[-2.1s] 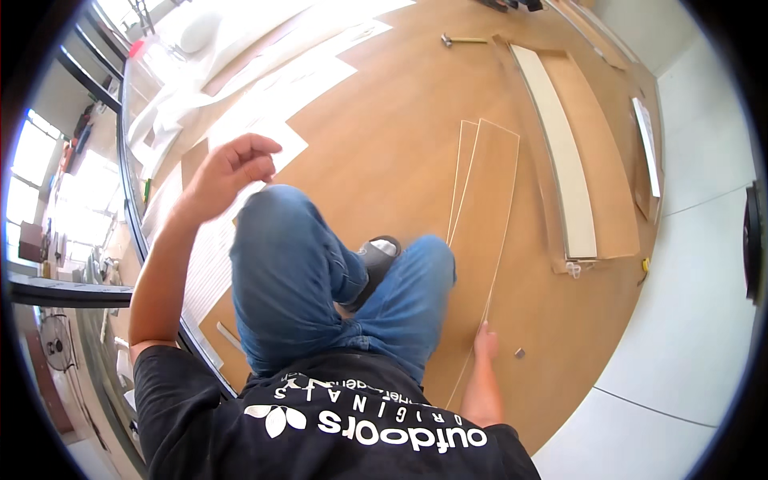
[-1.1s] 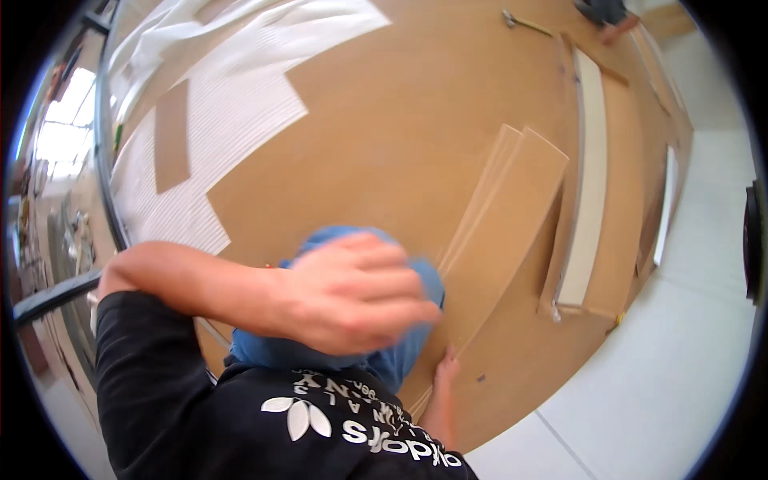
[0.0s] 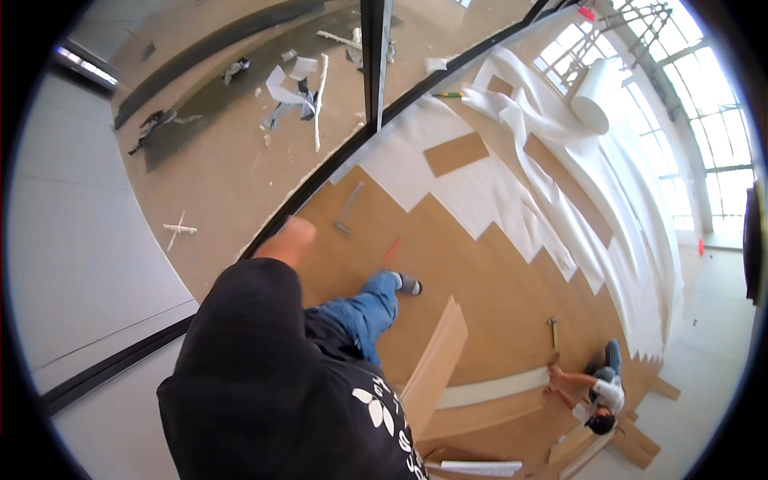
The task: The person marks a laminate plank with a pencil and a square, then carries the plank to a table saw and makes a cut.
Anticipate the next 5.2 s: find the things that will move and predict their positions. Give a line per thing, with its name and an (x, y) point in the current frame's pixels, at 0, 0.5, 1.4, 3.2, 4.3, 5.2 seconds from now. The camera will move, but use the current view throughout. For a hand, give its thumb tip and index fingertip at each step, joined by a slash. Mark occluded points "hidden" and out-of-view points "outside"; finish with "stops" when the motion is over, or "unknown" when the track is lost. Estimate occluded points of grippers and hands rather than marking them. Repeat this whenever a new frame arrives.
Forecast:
wood-look laminate plank: (422, 390) (390, 350) (499, 243) outside outside outside
left hand: (306, 237)/(305, 235) (261, 274)/(263, 273) (351, 142)/(350, 145) outside outside outside
right hand: (441, 392)/(432, 402) (403, 399)/(398, 413) (532, 243)/(517, 273) outside outside outside

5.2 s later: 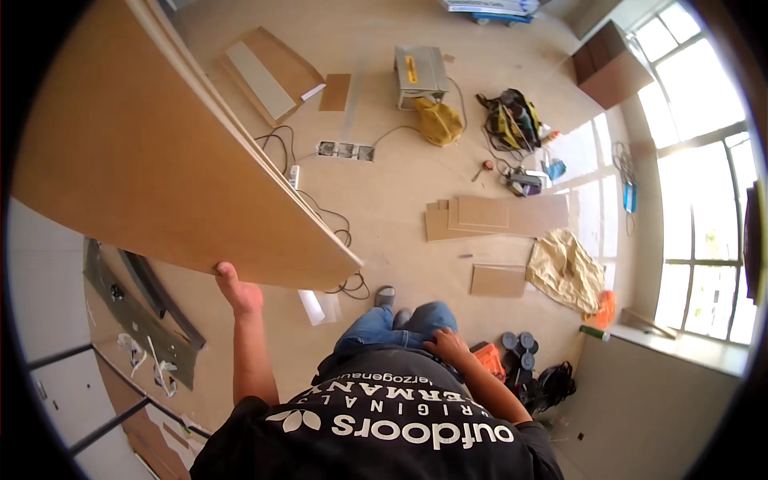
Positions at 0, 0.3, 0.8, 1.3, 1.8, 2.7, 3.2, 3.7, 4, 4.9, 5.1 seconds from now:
wood-look laminate plank: (168, 168) (245, 106) (329, 157) (335, 162) (323, 154) (328, 169) stops
metal table saw: (420, 72) (420, 72) (420, 72) (420, 72) (420, 72) (420, 72) (421, 76) (413, 77) (429, 91) (415, 73) (412, 75)
left hand: (220, 269)/(224, 237) (248, 188)/(251, 198) (311, 152)/(305, 170) (324, 152)/(319, 168) (314, 159)/(309, 165) (360, 104)/(358, 103) (403, 102)/(401, 98) (390, 101)/(392, 98) (354, 126)/(354, 123) (343, 135)/(327, 131) (343, 138)/(329, 132)
right hand: (426, 340)/(434, 331) (429, 256)/(433, 256) (478, 201)/(478, 211) (447, 170)/(444, 167) (442, 149)/(438, 146) (460, 96)/(460, 97) (457, 90)/(459, 90) (445, 74)/(450, 73) (431, 50)/(434, 56) (449, 87)/(455, 86) (449, 86)/(454, 87)

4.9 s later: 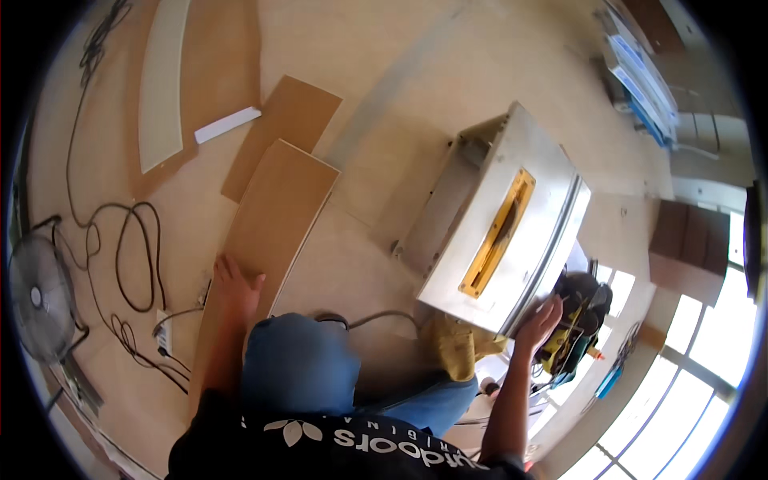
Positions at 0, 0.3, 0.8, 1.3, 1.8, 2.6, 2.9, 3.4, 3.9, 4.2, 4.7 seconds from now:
wood-look laminate plank: (252, 264) (252, 264) (252, 264) (254, 241) (264, 222) (271, 271) (277, 259) (256, 236) (124, 244) (577, 292) (605, 239)
yellow dust bag: (458, 343) (458, 343) (450, 339) (442, 357) (432, 361) stops
left hand: (261, 278)/(227, 255) (260, 280)/(231, 257) (238, 286)/(215, 270) (238, 283)/(214, 268) (240, 273)/(221, 261) (250, 281)/(229, 274) (260, 292)/(236, 278) (217, 281)/(216, 283) unknown
right hand: (549, 304)/(557, 296) (550, 299)/(554, 291) (455, 348)/(456, 348) (453, 375)/(458, 369) (502, 367)/(511, 358) (497, 380)/(496, 375) (493, 375)/(493, 371) (508, 385)/(510, 378) outside/(438, 431) outside (624, 374)/(627, 364)

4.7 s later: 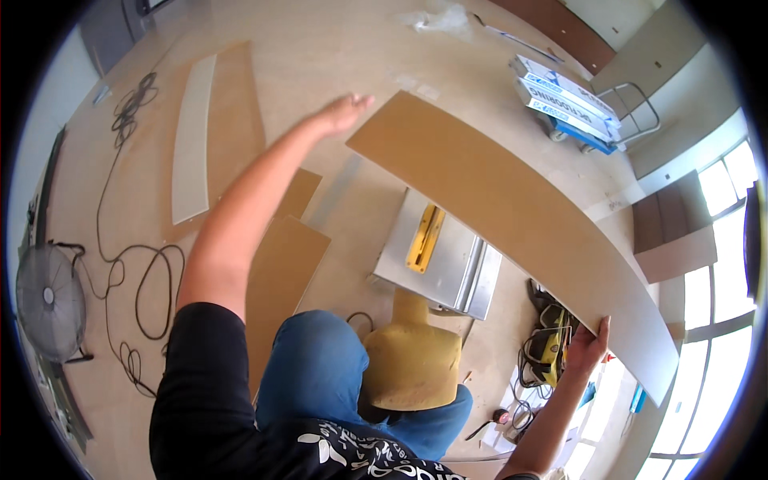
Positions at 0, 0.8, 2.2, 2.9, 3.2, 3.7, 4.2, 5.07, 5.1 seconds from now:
wood-look laminate plank: (546, 228) (530, 228) (522, 236) (510, 226) (515, 229) (515, 238) (517, 232) (517, 250) (517, 251)
left hand: (374, 96)/(366, 105) (436, 158)/(433, 145) unknown
right hand: (607, 319)/(606, 309) (593, 273)/(588, 268) (579, 278)/(576, 275) (578, 278)/(574, 274) (577, 280)/(574, 277) (571, 280)/(573, 283) (577, 281)/(575, 283) (577, 289)/(573, 287) (577, 289)/(573, 288)

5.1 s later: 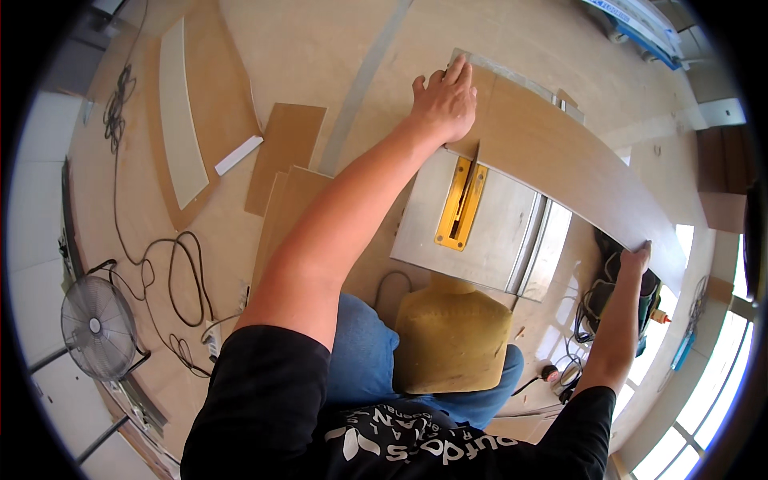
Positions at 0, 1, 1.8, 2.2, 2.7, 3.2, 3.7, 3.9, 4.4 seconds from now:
wood-look laminate plank: (582, 175) (575, 189) (581, 217) (578, 223) (578, 238) (575, 243) (573, 244) (573, 249) (556, 296)
small laminate offcut: hidden hidden hidden hidden hidden hidden (448, 186) (451, 189) (416, 164)
right hand: (648, 239)/(644, 234) (644, 249)/(639, 243) (643, 261)/(639, 254) (640, 265)/(635, 259) (639, 273)/(635, 266) (637, 276)/(633, 271) (638, 279)/(635, 272) (640, 284)/(636, 277) (625, 348)/(621, 338)

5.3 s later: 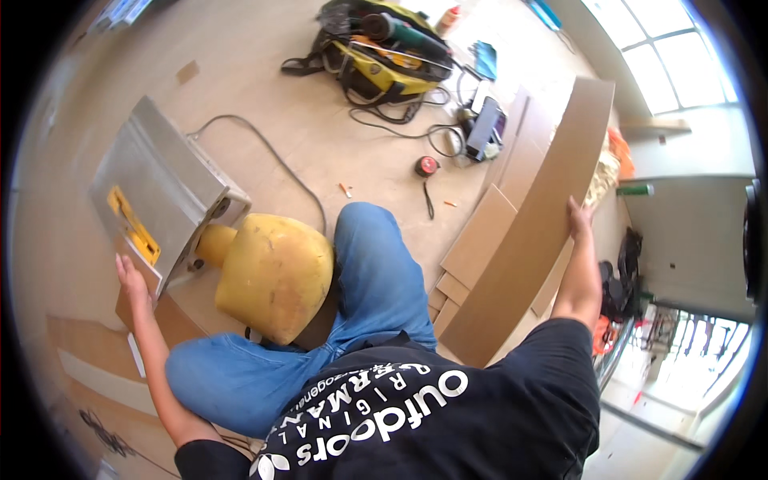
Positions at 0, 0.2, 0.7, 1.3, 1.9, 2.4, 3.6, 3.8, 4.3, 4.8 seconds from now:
wood-look laminate plank: (546, 216) (523, 232) (519, 203) (520, 184) stops
wood-look laminate plank: (178, 326) (178, 326) (178, 326) (178, 326) (178, 326) (178, 326) (259, 395) (258, 390) (239, 363) (129, 408)
small laminate offcut: (130, 300) (155, 249) (152, 246) (151, 216) (149, 216) (147, 227) (210, 402) (210, 402) (210, 402) hidden
left hand: (129, 253)/(125, 248) (121, 244)/(118, 238) (130, 239)/(125, 237) (134, 216)/(122, 213) (137, 218)/(123, 215) (141, 228)/(129, 225) (255, 397)/(241, 407) (257, 392)/(249, 406) (246, 401)/(251, 400) (108, 432)/(119, 417)
right hand: (575, 197)/(580, 197) (543, 207)/(540, 208) (522, 215)/(528, 214) (383, 197)/(384, 182) (366, 209)/(367, 200) (367, 198)/(371, 190) (362, 202)/(367, 189) (363, 201)/(371, 189) (368, 183)/(369, 171) (192, 407)/(166, 377)

